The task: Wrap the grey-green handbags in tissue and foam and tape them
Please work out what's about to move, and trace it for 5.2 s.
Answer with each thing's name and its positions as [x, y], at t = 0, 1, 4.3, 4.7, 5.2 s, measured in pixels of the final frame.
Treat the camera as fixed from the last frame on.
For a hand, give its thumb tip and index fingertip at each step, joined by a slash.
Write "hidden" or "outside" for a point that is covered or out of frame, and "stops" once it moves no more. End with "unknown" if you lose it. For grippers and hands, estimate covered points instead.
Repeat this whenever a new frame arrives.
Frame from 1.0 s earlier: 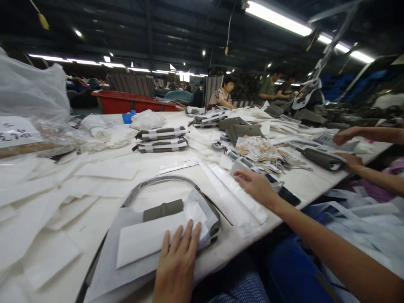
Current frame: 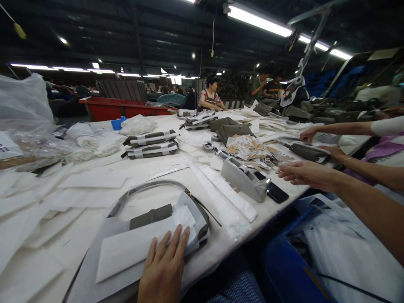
grey-green handbag wrapped in tissue and foam: [145, 247] [142, 250] hidden hidden [125, 241]

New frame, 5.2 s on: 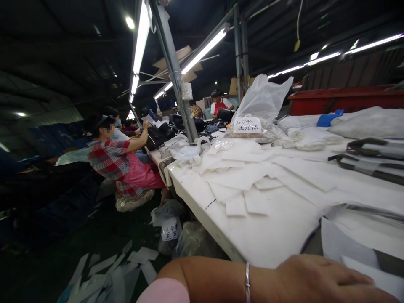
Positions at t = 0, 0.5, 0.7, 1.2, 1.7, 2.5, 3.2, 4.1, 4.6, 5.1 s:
grey-green handbag wrapped in tissue and foam: [363, 268] outside outside outside outside [394, 227] [352, 201] [353, 206] [394, 218] outside
left hand: outside/[389, 299] outside/[400, 301] outside/[391, 285] [349, 280]/[365, 257] [345, 278]/[357, 252] [328, 242]/[317, 213] [318, 233]/[293, 206] [316, 233]/[292, 207] [324, 238]/[309, 210] outside

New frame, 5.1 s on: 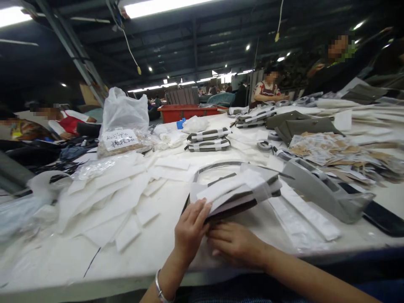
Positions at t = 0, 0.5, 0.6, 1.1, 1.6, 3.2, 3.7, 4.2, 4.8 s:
grey-green handbag wrapped in tissue and foam: [230, 194] [232, 210] [231, 210] [229, 209] [236, 209] hidden hidden [237, 208] [241, 206]
translucent white tissue strip: [224, 238] [220, 248] [207, 184] [202, 184] [196, 199] hidden hidden [223, 244] [225, 239]
left hand: [204, 217]/[209, 206] [214, 231]/[221, 223] [214, 233]/[222, 226] stops
right hand: [212, 251]/[207, 241] [214, 183]/[213, 179] [207, 180]/[209, 177] [200, 174]/[204, 176] [207, 200]/[208, 199] unknown

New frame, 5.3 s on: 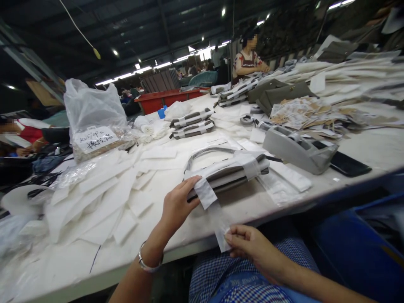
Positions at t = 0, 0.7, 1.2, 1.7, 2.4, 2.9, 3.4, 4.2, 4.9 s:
grey-green handbag wrapped in tissue and foam: [224, 173] [226, 180] [224, 179] [223, 179] [219, 179] [221, 180] stops
translucent white tissue strip: [210, 202] [217, 220] [214, 221] [209, 213] [214, 211] [213, 216] [217, 227] [217, 230] [221, 232]
left hand: [195, 197]/[201, 178] [204, 208]/[208, 194] [200, 208]/[207, 194] [200, 208]/[207, 195] [202, 207]/[207, 195] [203, 208]/[207, 195] [197, 212]/[206, 195] [208, 210]/[207, 195] [202, 207]/[208, 195]
right hand: [225, 236]/[226, 241] [221, 211]/[210, 206] [218, 211]/[207, 213] [210, 195]/[203, 192] [197, 178]/[201, 182] [211, 200]/[205, 187] [217, 201]/[204, 192] [215, 201]/[203, 197] [234, 233]/[217, 233]

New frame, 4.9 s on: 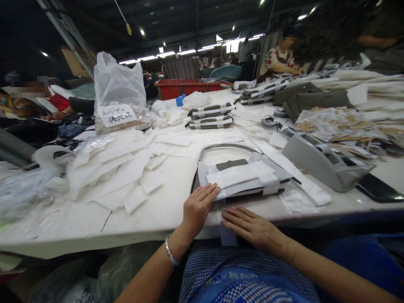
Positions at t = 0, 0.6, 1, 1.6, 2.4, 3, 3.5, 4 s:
translucent white tissue strip: [227, 226] [226, 227] [227, 206] [217, 185] [216, 184] [219, 184] stops
right hand: [240, 229]/[224, 225] [243, 244]/[221, 241] [241, 203]/[221, 200] [215, 179]/[218, 180] [277, 148]/[276, 144] [335, 148]/[345, 149] [397, 148]/[387, 160] [371, 178]/[372, 185]

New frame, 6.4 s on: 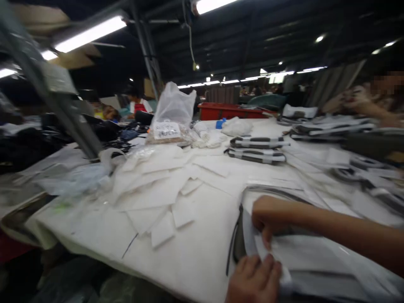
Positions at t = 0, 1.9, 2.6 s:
grey-green handbag wrapped in tissue and foam: [300, 257] [309, 262] [313, 264]
translucent white tissue strip: [265, 248] [273, 256] [280, 264]
right hand: [259, 237]/[263, 225] [260, 216]/[268, 230] [358, 260]/[339, 239]

